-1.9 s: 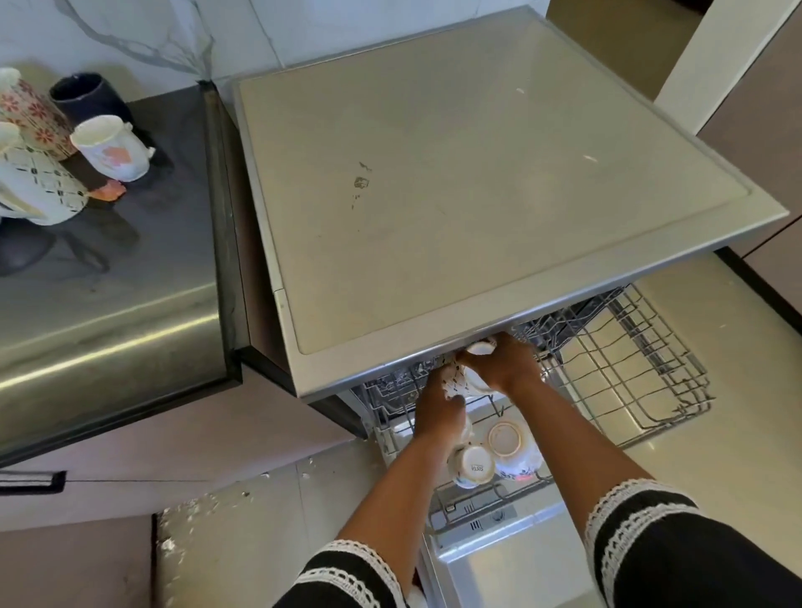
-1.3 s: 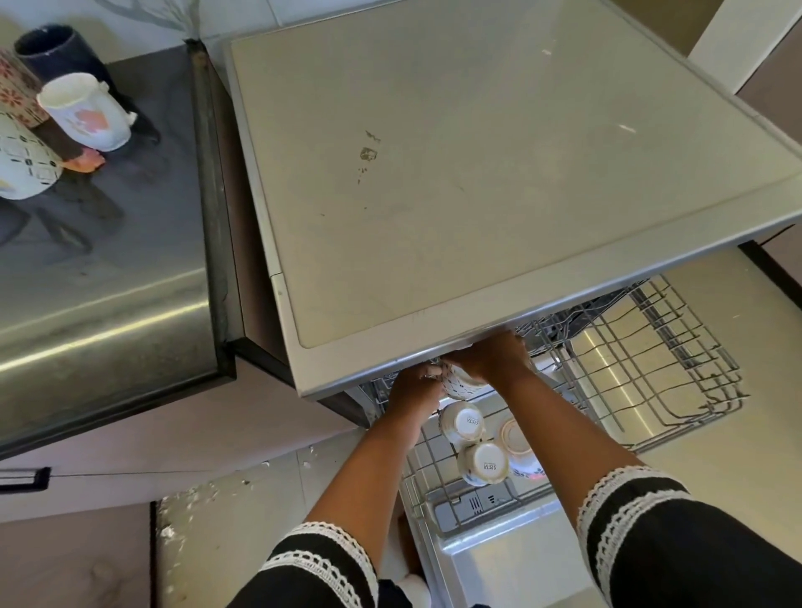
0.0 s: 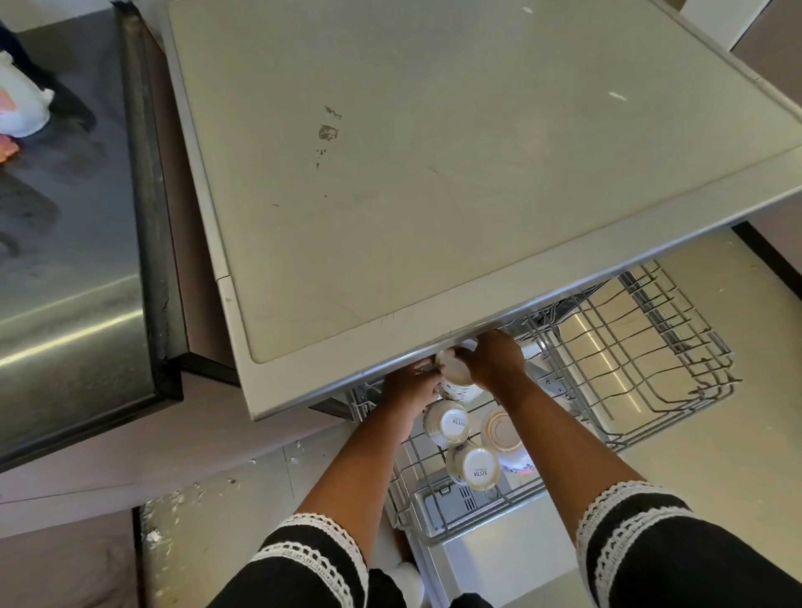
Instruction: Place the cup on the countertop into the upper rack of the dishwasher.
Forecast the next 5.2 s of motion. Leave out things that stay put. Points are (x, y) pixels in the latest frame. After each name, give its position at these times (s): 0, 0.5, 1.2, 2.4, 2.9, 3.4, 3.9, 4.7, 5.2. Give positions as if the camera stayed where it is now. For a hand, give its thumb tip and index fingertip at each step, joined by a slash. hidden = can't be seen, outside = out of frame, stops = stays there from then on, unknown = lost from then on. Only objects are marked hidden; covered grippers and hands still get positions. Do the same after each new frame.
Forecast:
white mug with small dark dots: (459, 379) (438, 375) (452, 367) (463, 360) (456, 363) stops
left hand: (446, 372)/(443, 366) (421, 363)/(416, 367) (444, 370)/(433, 359) (469, 385)/(442, 335) (502, 442)/(490, 349) (222, 399)/(141, 292) outside outside outside
right hand: (449, 347)/(470, 340) (447, 337)/(459, 342) (469, 354)/(469, 342) (477, 372)/(497, 345) (527, 420)/(560, 332) (240, 386)/(226, 255) outside outside outside

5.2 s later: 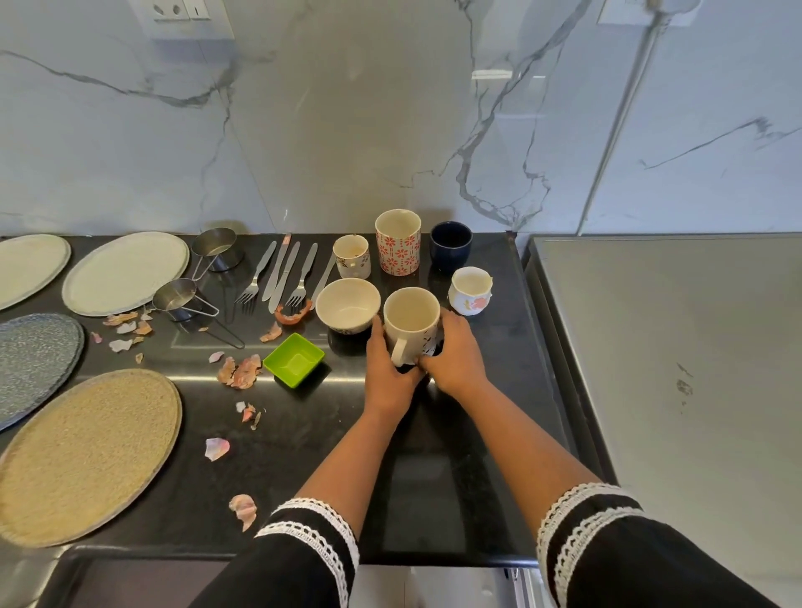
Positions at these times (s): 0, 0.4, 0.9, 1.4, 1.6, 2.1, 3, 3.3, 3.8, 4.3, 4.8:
cream mug with lattice pattern: (411, 325) (452, 374) (674, 535) outside outside outside outside outside outside outside outside
left hand: (432, 370)/(386, 316) (477, 420)/(433, 361) outside/(636, 512) outside outside outside outside outside outside outside/(756, 601) outside
right hand: (415, 352)/(434, 307) (454, 399)/(475, 348) (673, 591)/(725, 524) outside outside outside outside outside outside/(776, 592) outside/(764, 585) outside/(791, 601)

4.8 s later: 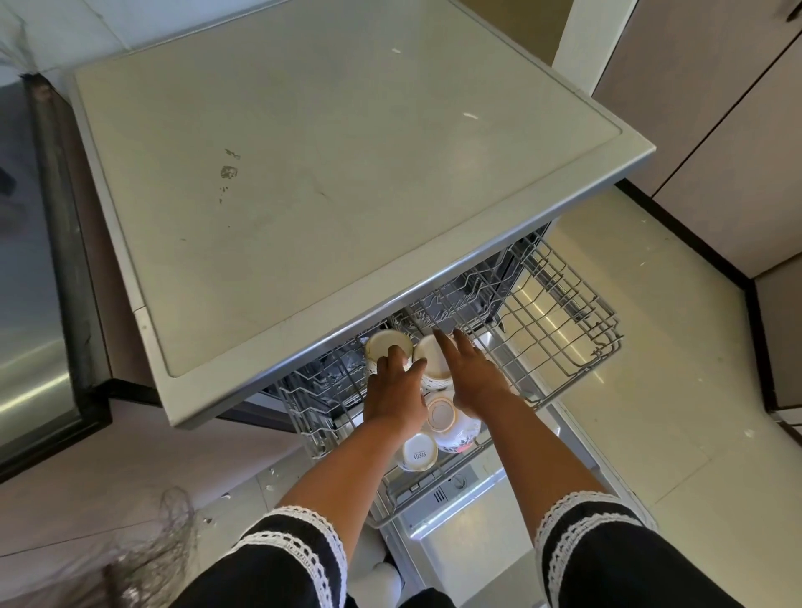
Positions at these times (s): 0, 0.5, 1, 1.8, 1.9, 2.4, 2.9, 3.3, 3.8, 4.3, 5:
small green square bowl: outside outside outside outside outside outside outside outside outside outside (394, 316)
left hand: (416, 389)/(422, 354) (420, 403)/(419, 344) (427, 424)/(426, 353) outside outside outside outside outside outside outside (399, 353)/(371, 320)
right hand: (466, 392)/(437, 326) (473, 403)/(454, 334) (453, 401)/(463, 327) outside outside outside outside outside outside outside (433, 337)/(428, 280)

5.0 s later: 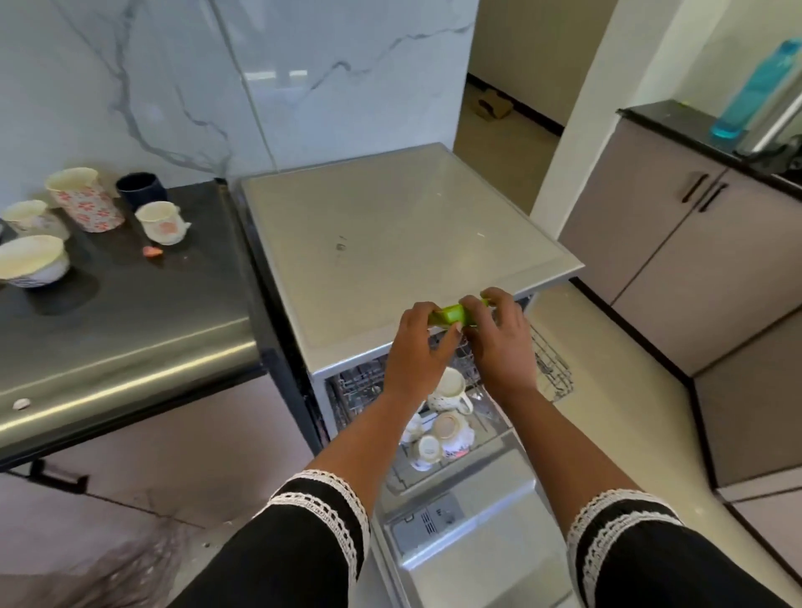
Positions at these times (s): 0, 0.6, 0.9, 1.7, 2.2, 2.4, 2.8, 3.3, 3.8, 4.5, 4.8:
small green square bowl: (454, 315) (512, 361) (505, 374) (492, 410) stops
left hand: (459, 324)/(443, 316) (479, 371)/(496, 343) (479, 381)/(492, 361) (486, 415)/(489, 389) (483, 398)/(498, 364) (486, 390)/(500, 354) (474, 380)/(485, 334) (343, 361)/(340, 309) (145, 327)/(125, 290) (27, 287)/outside (35, 286)/(20, 265)
right hand: (466, 331)/(469, 302) (514, 374)/(522, 354) (510, 379)/(513, 364) (501, 412)/(500, 400) (495, 390)/(509, 375) (498, 388)/(514, 368) (495, 377)/(511, 347) (373, 355)/(378, 311) (183, 330)/(186, 292) (67, 292)/(50, 265) (57, 291)/(48, 272)

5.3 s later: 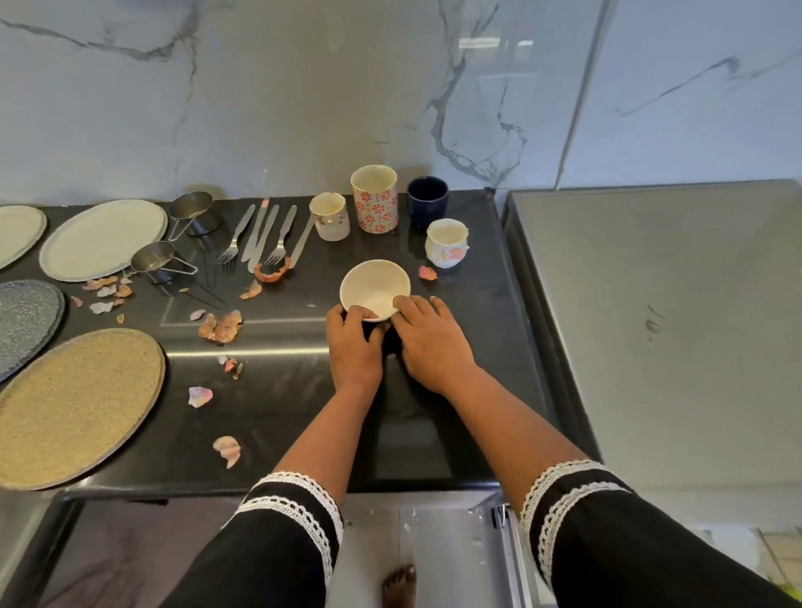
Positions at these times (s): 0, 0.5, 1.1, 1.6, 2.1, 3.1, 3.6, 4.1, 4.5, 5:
round patterned ceramic bowl: (375, 290) (575, 366) outside outside outside (788, 558) (778, 560) stops
left hand: (381, 324)/(372, 317) (587, 423)/(559, 396) outside outside outside (795, 586)/outside outside (714, 605)/(738, 523) (549, 483)/(534, 416) (462, 321)/(445, 279)
right hand: (404, 342)/(392, 312) (615, 445)/(603, 415) outside outside outside outside outside outside (610, 529)/(605, 461) (490, 344)/(494, 298)

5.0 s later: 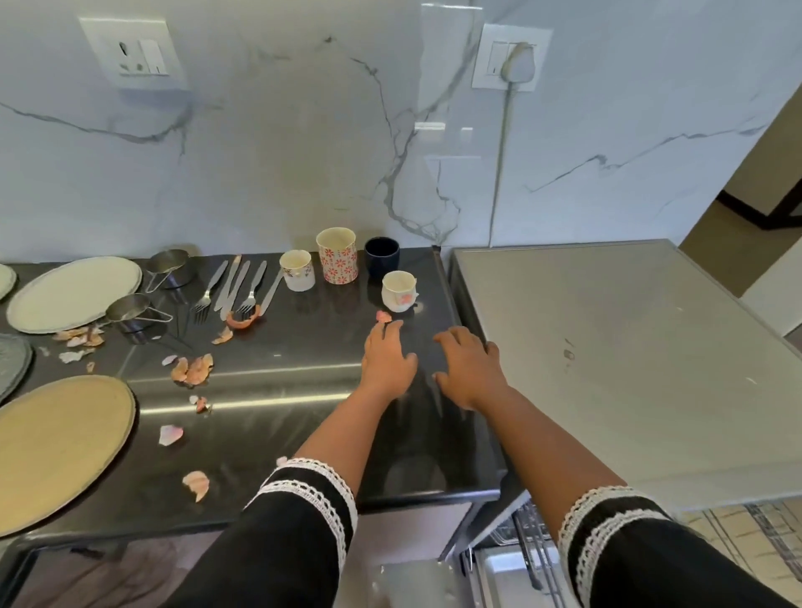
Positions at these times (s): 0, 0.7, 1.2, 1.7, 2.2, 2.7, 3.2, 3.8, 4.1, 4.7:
small white cup with pink flower: (400, 291) (399, 290) (411, 299) (528, 349) outside outside outside (742, 558) (679, 514) (617, 494)
left hand: (412, 354)/(397, 320) (404, 319)/(375, 278) (422, 307)/(408, 284) (557, 370)/(530, 334) outside outside outside (722, 575)/(744, 539) (664, 535)/(670, 502) (612, 493)/(628, 495)
right hand: (435, 372)/(436, 334) (400, 326)/(406, 280) (410, 340)/(414, 303) (523, 384)/(546, 354) outside outside outside (762, 534)/(767, 541) (712, 514)/(703, 505) (661, 493)/(649, 485)

